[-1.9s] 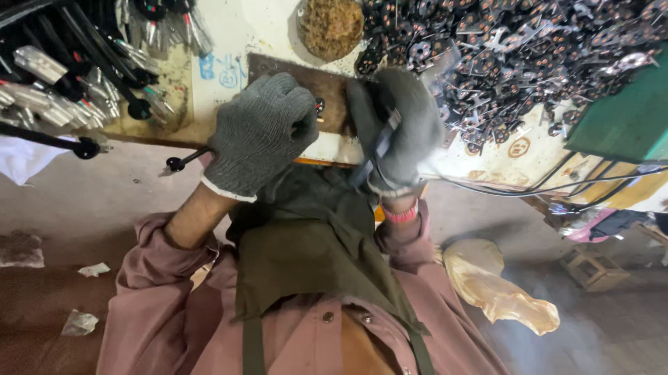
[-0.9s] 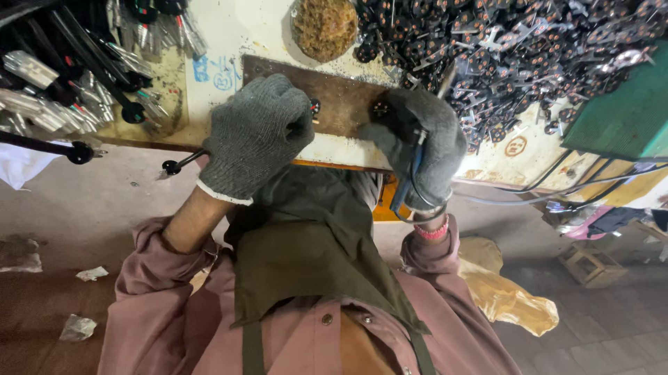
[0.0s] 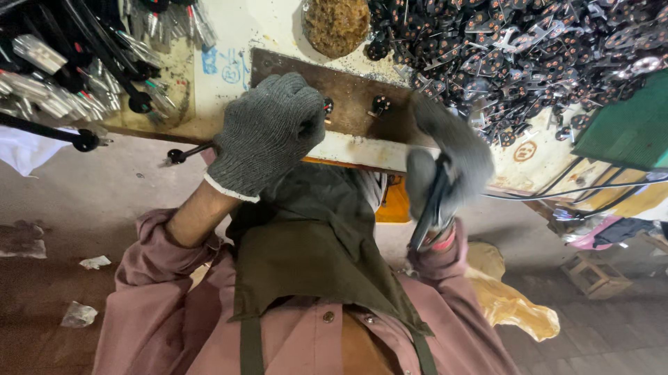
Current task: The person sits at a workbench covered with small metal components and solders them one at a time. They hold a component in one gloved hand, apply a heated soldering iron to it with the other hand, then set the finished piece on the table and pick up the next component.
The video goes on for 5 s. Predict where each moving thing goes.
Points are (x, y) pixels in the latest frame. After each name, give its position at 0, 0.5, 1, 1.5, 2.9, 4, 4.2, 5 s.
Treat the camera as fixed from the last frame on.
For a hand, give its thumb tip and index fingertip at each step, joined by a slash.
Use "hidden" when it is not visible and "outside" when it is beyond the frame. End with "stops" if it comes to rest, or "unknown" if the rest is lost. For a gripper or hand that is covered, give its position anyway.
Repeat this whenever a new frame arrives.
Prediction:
blue-handled soldering iron: (436, 187) (411, 169) (425, 154) (415, 154) (395, 186) (400, 174) (399, 178) (408, 173)
black cable with coloured wires: (202, 148) (230, 152) (379, 87) outside hidden hidden hidden hidden
round black contact disc: (328, 106) (353, 125) hidden hidden hidden hidden hidden hidden
left hand: (315, 112)/(304, 117) (340, 140)/(340, 130) (348, 114)/(386, 66) outside (326, 156)/(330, 139) (328, 154)/(329, 150) (330, 166)/(334, 154) (338, 164)/(337, 154)
right hand: (411, 166)/(407, 147) (389, 155)/(392, 147) (408, 139)/(430, 126) (394, 127)/(412, 120) (350, 161)/(386, 145) (351, 175)/(391, 140) (381, 170)/(388, 150) (356, 161)/(396, 132)

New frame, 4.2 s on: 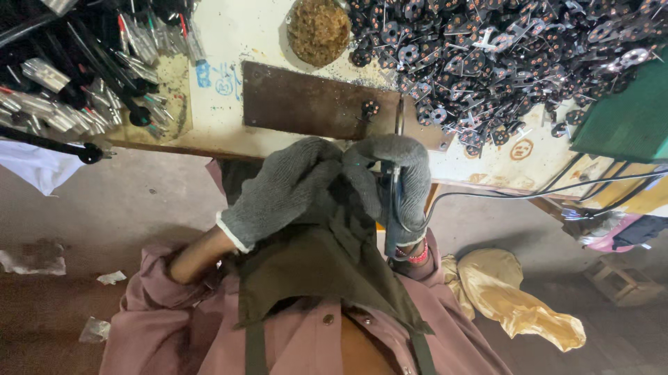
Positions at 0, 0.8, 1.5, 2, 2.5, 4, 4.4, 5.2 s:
blue-handled soldering iron: (396, 181) (404, 176) (402, 179) (399, 183) (410, 176) (386, 167) (394, 189) (376, 191)
black cable with coloured wires: (340, 159) (336, 162) (340, 156) (218, 166) (345, 164) (289, 132) (227, 166) (230, 165)
round black contact disc: (369, 108) (369, 108) (369, 108) (369, 108) (369, 108) (350, 123) (345, 115) (345, 115)
left hand: (327, 172)/(330, 160) (334, 169)/(332, 160) (336, 164)/(335, 157) (334, 175)/(332, 165) (336, 166)/(335, 158) (307, 130)/(300, 124) (335, 130)/(327, 123) (339, 130)/(333, 125)
right hand: (377, 174)/(384, 155) (353, 166)/(390, 136) (352, 170)/(386, 143) (387, 156)/(391, 142) (359, 170)/(396, 138) (352, 139)/(380, 132) (380, 174)/(384, 152) (352, 177)/(366, 165)

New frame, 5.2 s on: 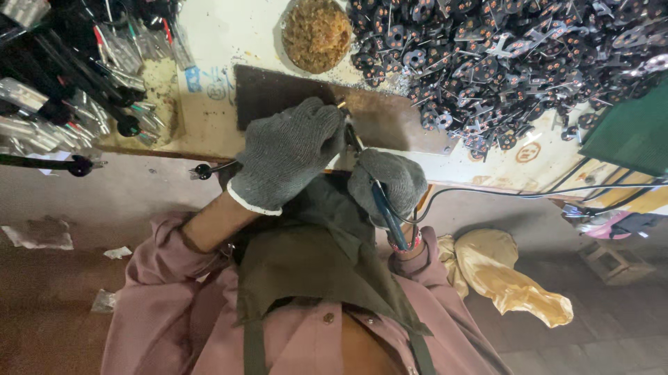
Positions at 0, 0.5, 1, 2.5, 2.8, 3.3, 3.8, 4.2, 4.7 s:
blue-handled soldering iron: (376, 190) (379, 183) (382, 186) (409, 202) (400, 180) (368, 158) (368, 177) (392, 175) (392, 169)
black cable with coloured wires: (227, 165) (226, 161) (227, 163) (215, 164) (223, 163) (216, 164) (326, 117) (332, 138) (337, 135)
left hand: (339, 127)/(332, 123) (338, 122)/(330, 121) (337, 129)/(330, 125) (331, 132)/(326, 130) (338, 138)/(331, 133) (337, 149)/(329, 123) (321, 134)/(315, 123) (320, 152)/(334, 127) (329, 145)/(328, 135)
right hand: (351, 173)/(366, 163) (358, 170)/(369, 159) (359, 172)/(370, 161) (390, 178)/(402, 156) (378, 151)/(387, 136) (375, 127)/(380, 108) (362, 147)/(362, 128) (346, 151)/(384, 136) (347, 146)/(389, 127)

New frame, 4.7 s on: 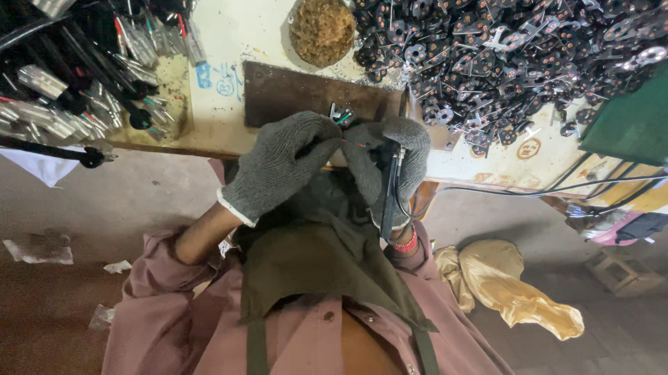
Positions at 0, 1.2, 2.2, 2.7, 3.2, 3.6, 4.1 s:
blue-handled soldering iron: (396, 170) (399, 167) (407, 186) (418, 171) (375, 170) (381, 165) (374, 164)
black cable with coloured wires: (340, 135) (342, 125) (348, 155) (306, 20) (332, 146) (336, 133) (343, 126)
round black contact disc: (341, 116) (347, 118) (347, 137) (340, 129) (333, 122) (342, 120) (351, 119)
left hand: (333, 144)/(332, 135) (335, 144)/(335, 132) (342, 162)/(337, 157) (290, 30)/(280, 5) (325, 151)/(324, 138) (332, 136)/(333, 120) (334, 133)/(338, 118)
right hand: (350, 148)/(391, 128) (359, 141)/(390, 124) (372, 167)/(382, 152) (382, 142)/(421, 137) (343, 148)/(367, 134) (346, 137)/(370, 122) (338, 143)/(365, 122)

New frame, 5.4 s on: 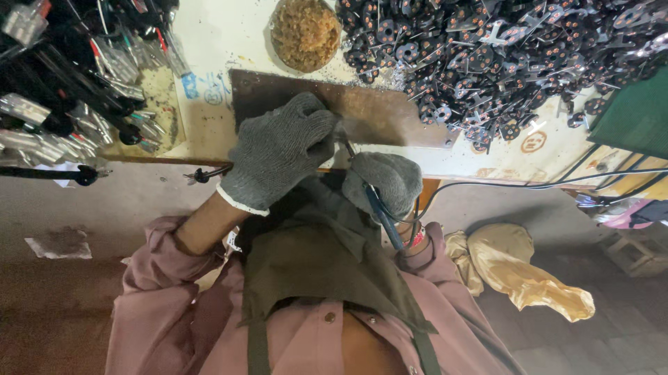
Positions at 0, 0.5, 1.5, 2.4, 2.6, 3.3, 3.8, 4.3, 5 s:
blue-handled soldering iron: (373, 196) (375, 184) (376, 189) (448, 226) (414, 175) (364, 158) (362, 200) (382, 172) (364, 174)
black cable with coloured wires: (221, 170) (218, 170) (223, 170) (208, 172) (206, 170) (207, 171) (187, 181) (186, 182) (217, 168)
round black contact disc: hidden (342, 117) (341, 120) (319, 118) (315, 112) (316, 113) (294, 93) (293, 93) hidden
left hand: (331, 144)/(334, 125) (336, 129)/(330, 119) (334, 142)/(334, 128) (315, 132)/(316, 121) (303, 124)/(300, 117) (308, 127)/(301, 117) (283, 99)/(278, 101) (282, 102)/(277, 103) (327, 146)/(328, 131)
right hand: (348, 171)/(360, 164) (353, 166)/(364, 158) (350, 175)/(362, 164) (398, 171)/(408, 150) (390, 132)/(395, 116) (365, 149)/(354, 123) (334, 169)/(342, 156) (366, 147)/(368, 131) (363, 153)/(356, 142)

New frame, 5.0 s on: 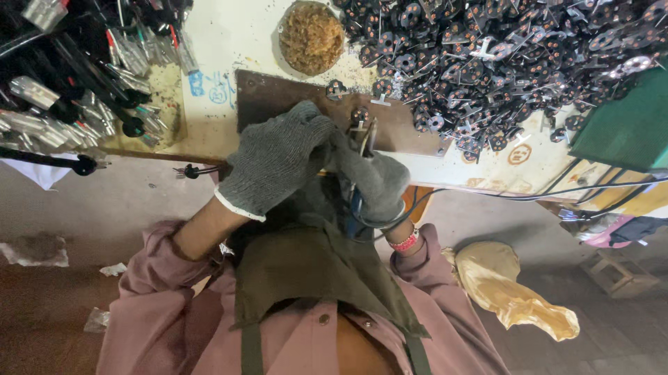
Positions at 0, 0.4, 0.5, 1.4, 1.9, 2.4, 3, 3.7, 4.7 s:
blue-handled soldering iron: (358, 182) (411, 186) (422, 178) (409, 188) (393, 178) (396, 187) (386, 187) (404, 182) (406, 181)
black cable with coloured wires: (213, 170) (294, 160) (395, 104) hidden hidden hidden hidden hidden hidden
black cable with coloured wires: hidden hidden hidden (315, 183) (327, 162) (326, 155) (326, 155) (335, 166) (341, 163)
left hand: (324, 152)/(325, 137) (292, 169)/(294, 135) (373, 102)/(387, 45) (316, 192)/(320, 164) (315, 166)/(315, 154) (312, 185)/(328, 159) (318, 164)/(318, 152) (326, 165)/(326, 164) (331, 169)/(327, 163)
right hand: (358, 162)/(352, 151) (404, 158)/(392, 154) (415, 147)/(412, 143) (396, 154)/(393, 126) (357, 155)/(380, 142) (346, 163)/(383, 146) (339, 174)/(372, 146) (354, 170)/(387, 142) (357, 169)/(387, 140)

